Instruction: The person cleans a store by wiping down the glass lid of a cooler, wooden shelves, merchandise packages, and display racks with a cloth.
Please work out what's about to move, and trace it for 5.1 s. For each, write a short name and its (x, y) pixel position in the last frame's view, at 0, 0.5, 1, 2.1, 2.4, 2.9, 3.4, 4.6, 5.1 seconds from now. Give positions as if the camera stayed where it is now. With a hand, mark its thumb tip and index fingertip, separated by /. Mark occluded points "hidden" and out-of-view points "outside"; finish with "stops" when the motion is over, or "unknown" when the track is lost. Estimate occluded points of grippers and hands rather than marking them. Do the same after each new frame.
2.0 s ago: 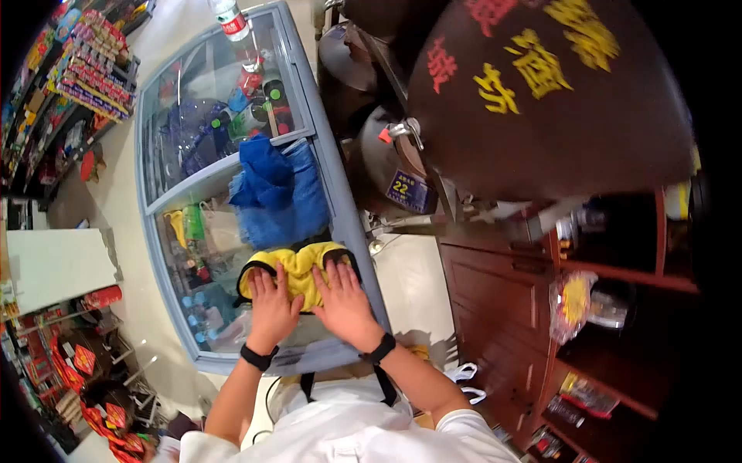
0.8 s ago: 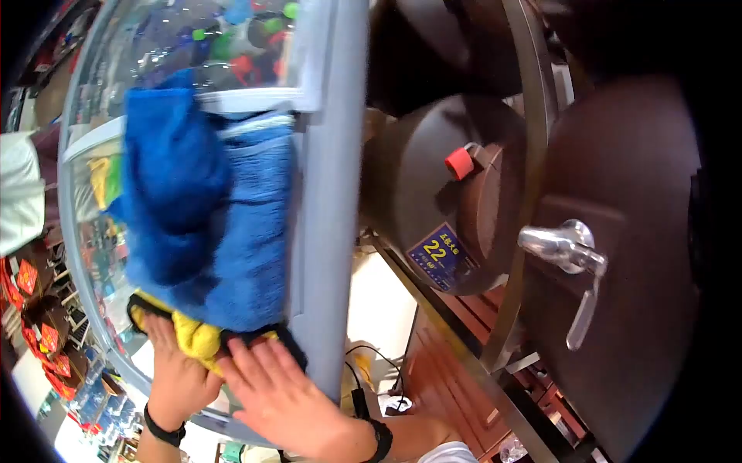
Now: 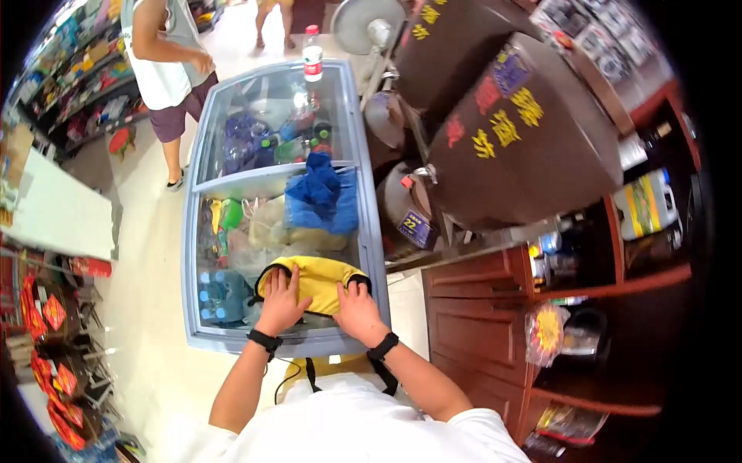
yellow cloth with black trim: (315, 281) (308, 307) (306, 291) (313, 254) (316, 274) (256, 298) (226, 239) (278, 286) (341, 279)
left hand: (309, 299)/(293, 266) (249, 288)/(255, 278) (300, 320)/(287, 293) (316, 274)/(300, 240) (319, 298)/(304, 261) (252, 328)/(239, 292) (219, 266)/(208, 234) (267, 311)/(266, 274) (333, 302)/(345, 272)
right hand: (337, 312)/(342, 279) (343, 301)/(351, 289) (306, 321)/(321, 292) (319, 272)/(325, 243) (321, 296)/(328, 264) (257, 330)/(261, 300) (221, 259)/(225, 235) (274, 316)/(287, 288) (340, 309)/(350, 289)

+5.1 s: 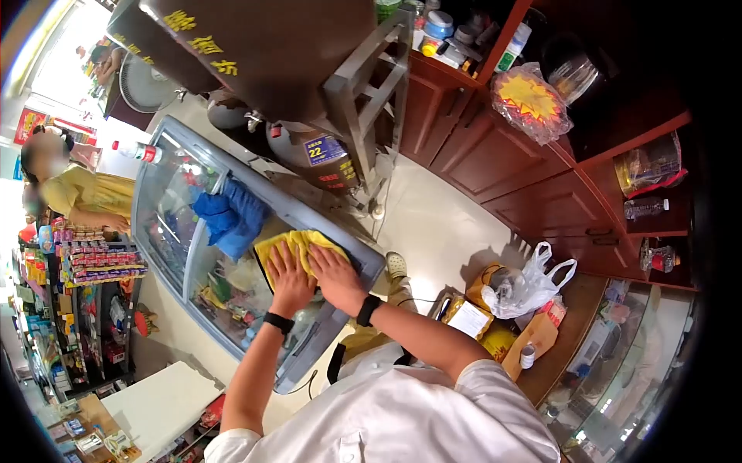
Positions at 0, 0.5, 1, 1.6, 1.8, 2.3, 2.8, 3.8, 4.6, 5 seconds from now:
yellow cloth with black trim: (299, 255) (311, 261) (342, 300) (347, 282) (349, 278) (354, 275) (346, 293) (505, 234) (584, 182) (587, 208)
left hand: (315, 275)/(298, 246) (320, 280)/(309, 252) (342, 330)/(342, 317) (337, 306)/(327, 308) (341, 302)/(334, 304) (347, 303)/(341, 298) (282, 390)/(281, 395) (477, 259)/(479, 228) (577, 174)/(582, 164) (575, 190)/(592, 184)
right hand: (321, 276)/(311, 254) (333, 280)/(325, 264) (351, 320)/(347, 299) (345, 301)/(342, 288) (350, 297)/(345, 285) (363, 286)/(357, 280) (364, 285)/(359, 280) (508, 265)/(505, 256) (586, 203)/(593, 201) (579, 234)/(603, 218)

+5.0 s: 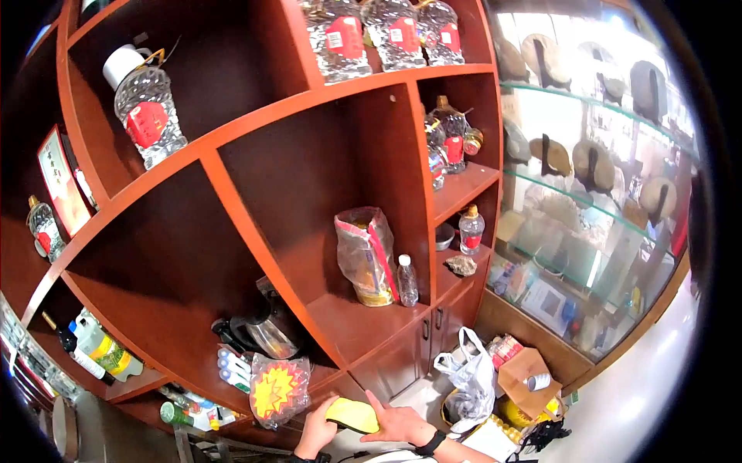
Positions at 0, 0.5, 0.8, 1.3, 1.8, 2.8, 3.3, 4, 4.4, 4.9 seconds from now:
yellow cloth with black trim: (351, 414) (388, 452) outside outside (431, 447) (402, 415) (347, 448) (308, 458) (331, 427) (321, 364)
left hand: (333, 419)/(338, 396) (376, 462)/(372, 453) outside outside (423, 449)/(433, 435) (394, 448)/(389, 437) (326, 453)/(327, 437) outside/(279, 455) (303, 436)/(300, 423) (289, 376)/(277, 358)
right hand: (361, 438)/(371, 393) (405, 452)/(410, 416) outside/(419, 445) outside (441, 453)/(437, 447) (409, 407)/(400, 389) (373, 450)/(347, 445) (334, 453)/(328, 440) (363, 426)/(350, 410) (351, 376)/(344, 351)

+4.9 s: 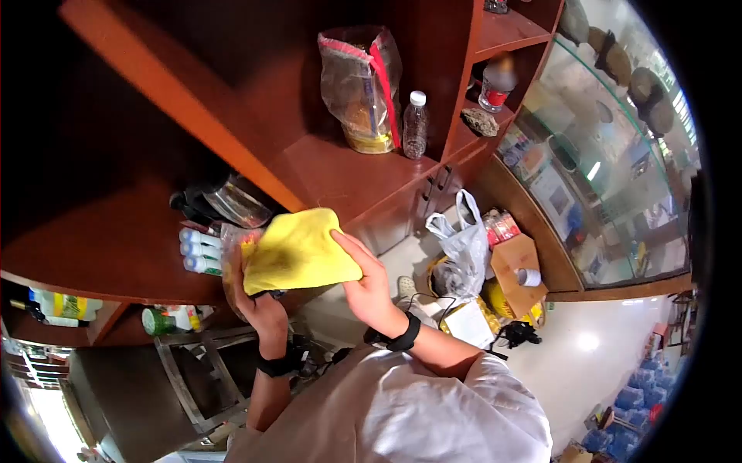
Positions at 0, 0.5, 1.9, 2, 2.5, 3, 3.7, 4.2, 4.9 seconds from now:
yellow cloth with black trim: (299, 251) (308, 231) (349, 109) (353, 115) (352, 120) (349, 125) (364, 157) (361, 214) (329, 209)
left hand: (257, 273)/(239, 247) (282, 253)/(270, 228) (349, 107)/(340, 85) (349, 105)/(346, 90) (355, 110)/(356, 97) (360, 116)/(354, 102) (352, 158)/(354, 131) (335, 217)/(341, 182) (291, 233)/(284, 201)
right hand: (342, 269)/(332, 233) (350, 230)/(315, 209) (363, 100)/(386, 66) (360, 105)/(383, 72) (357, 114)/(367, 86) (364, 104)/(364, 78) (374, 111)/(371, 82) (372, 170)/(357, 147) (383, 121)/(377, 85)

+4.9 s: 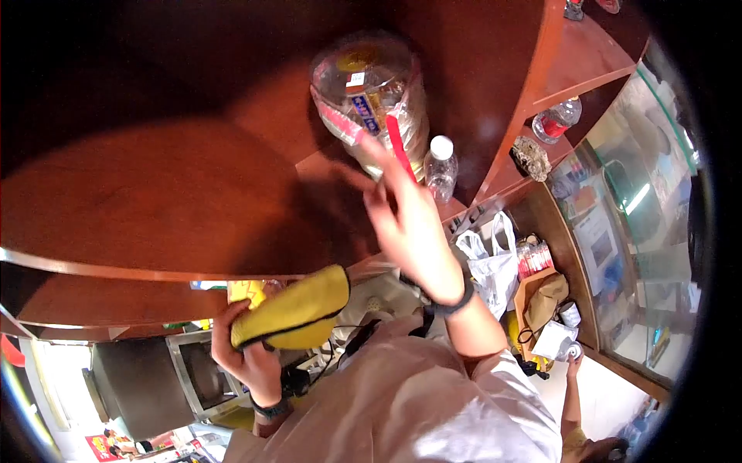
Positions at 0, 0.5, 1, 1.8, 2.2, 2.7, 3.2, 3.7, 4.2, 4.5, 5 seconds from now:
yellow cloth with black trim: (292, 310) (324, 311) (335, 305) (308, 328) (289, 305) (263, 277) (294, 308) (340, 333) (377, 324) (415, 334) (421, 346)
left hand: (248, 337)/(242, 303) (290, 327)/(294, 302) (316, 316)/(319, 297) (285, 344)/(285, 331) (252, 334)/(247, 316) (246, 296)/(239, 281) (283, 336)/(279, 302) unknown
right hand: (374, 199)/(371, 142) (349, 239)/(358, 200) (359, 279)/(364, 251) (327, 343)/(321, 319) (306, 314)/(291, 287) (275, 289)/(266, 257) (309, 312)/(299, 291) (356, 336)/(346, 315) (388, 329)/(381, 308) (413, 346)/(411, 326) (415, 351)/(417, 335)

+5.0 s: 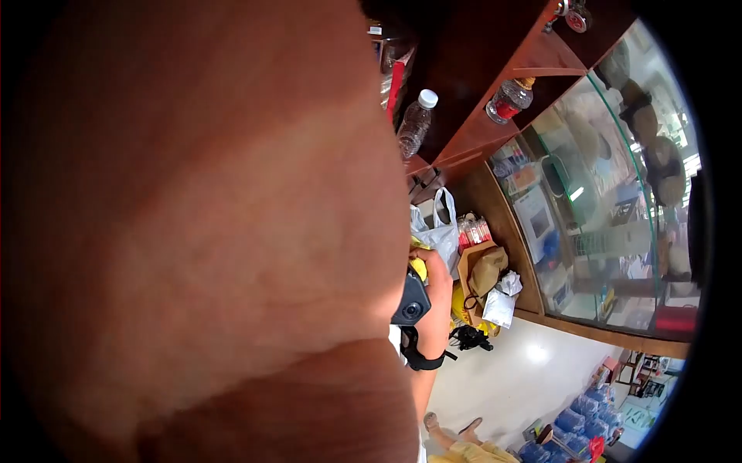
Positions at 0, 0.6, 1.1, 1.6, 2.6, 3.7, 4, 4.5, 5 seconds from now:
yellow cloth with black trim: (417, 266) (405, 251) (411, 246) (368, 233) (255, 209) (267, 201) (282, 203) (293, 224) (306, 238)
clear plastic bag with red trim: (392, 79) (392, 79) (392, 79) (392, 79) (392, 79) (392, 79) (392, 79) (368, 75) (378, 58)
right hand: (410, 274)/(413, 254) (402, 263)/(409, 244) (424, 253)/(420, 228) (383, 240)/(362, 215) (264, 215)/(263, 154) (270, 220)/(282, 171) (310, 197)/(301, 158) (330, 100)/(351, 71) (323, 60)/(375, 32)

